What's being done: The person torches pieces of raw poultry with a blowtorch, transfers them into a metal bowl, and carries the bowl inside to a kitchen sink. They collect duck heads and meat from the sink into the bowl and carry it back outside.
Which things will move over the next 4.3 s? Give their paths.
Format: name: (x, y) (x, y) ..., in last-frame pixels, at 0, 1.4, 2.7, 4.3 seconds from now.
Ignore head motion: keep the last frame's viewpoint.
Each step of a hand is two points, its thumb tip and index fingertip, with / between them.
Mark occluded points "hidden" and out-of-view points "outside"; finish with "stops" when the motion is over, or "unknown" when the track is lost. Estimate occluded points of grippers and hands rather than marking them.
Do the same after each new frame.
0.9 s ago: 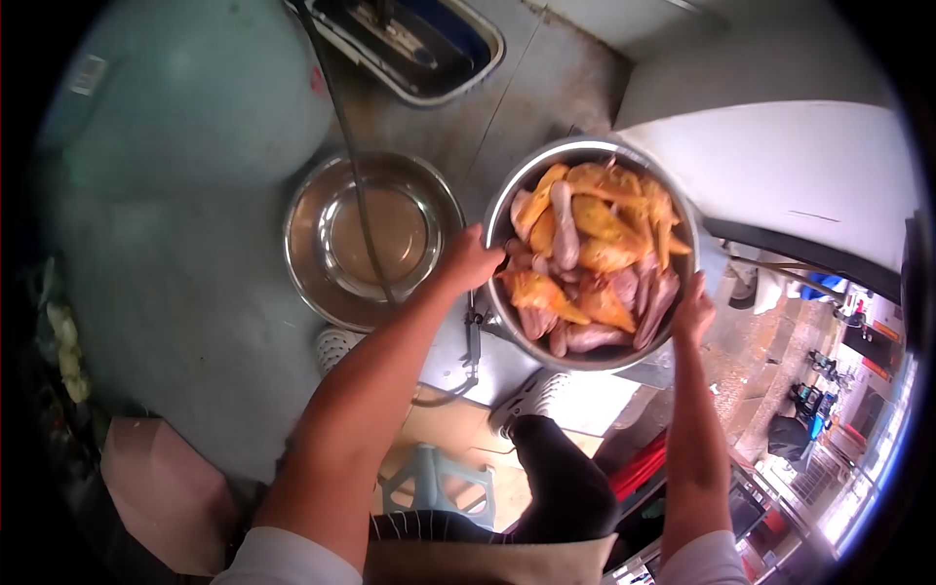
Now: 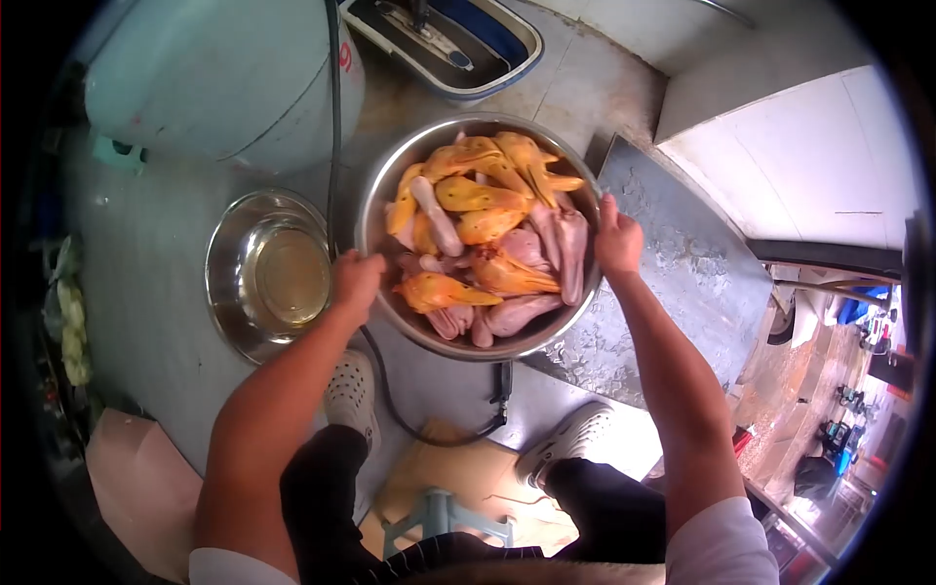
large metal bowl of raw poultry: (480, 235) (419, 254) (443, 241) (443, 241)
empty steel bowl: (275, 275) (275, 275) (179, 492) (743, 532)
left hand: (379, 261)/(378, 261) (342, 274)/(348, 272) (283, 467)/(287, 459) outside
right hand: (605, 197)/(602, 226) (526, 211)/(524, 231) outside (784, 544)/(761, 536)

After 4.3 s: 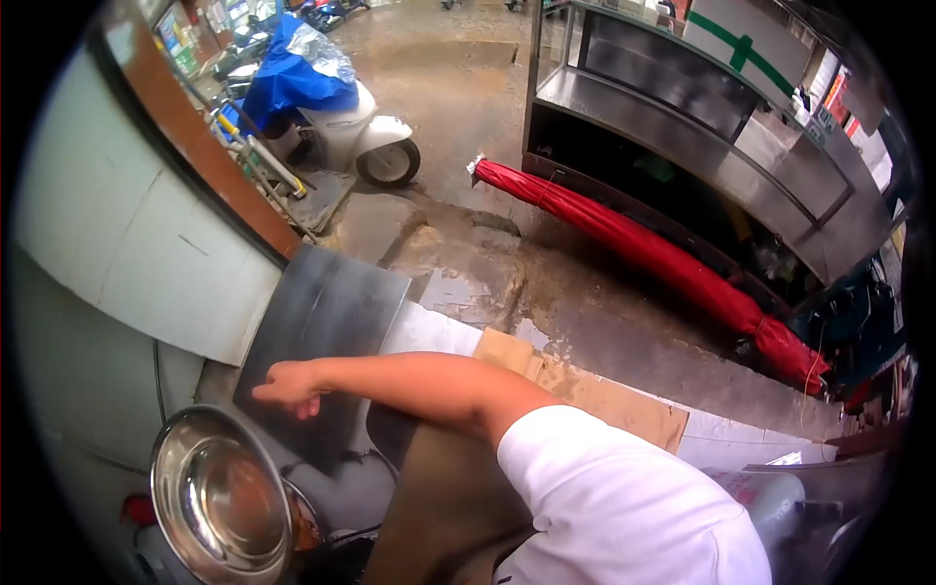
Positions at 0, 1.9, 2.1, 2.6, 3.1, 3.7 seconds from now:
empty steel bowl: (221, 497) outside outside outside outside outside
left hand: (227, 561)/(226, 562) outside outside outside outside (312, 550)/(308, 543)
right hand: (270, 374)/(290, 391) (240, 445)/(248, 449) (256, 491)/(266, 488) (302, 500)/(310, 497) (264, 504)/(272, 501) (268, 502)/(266, 498)

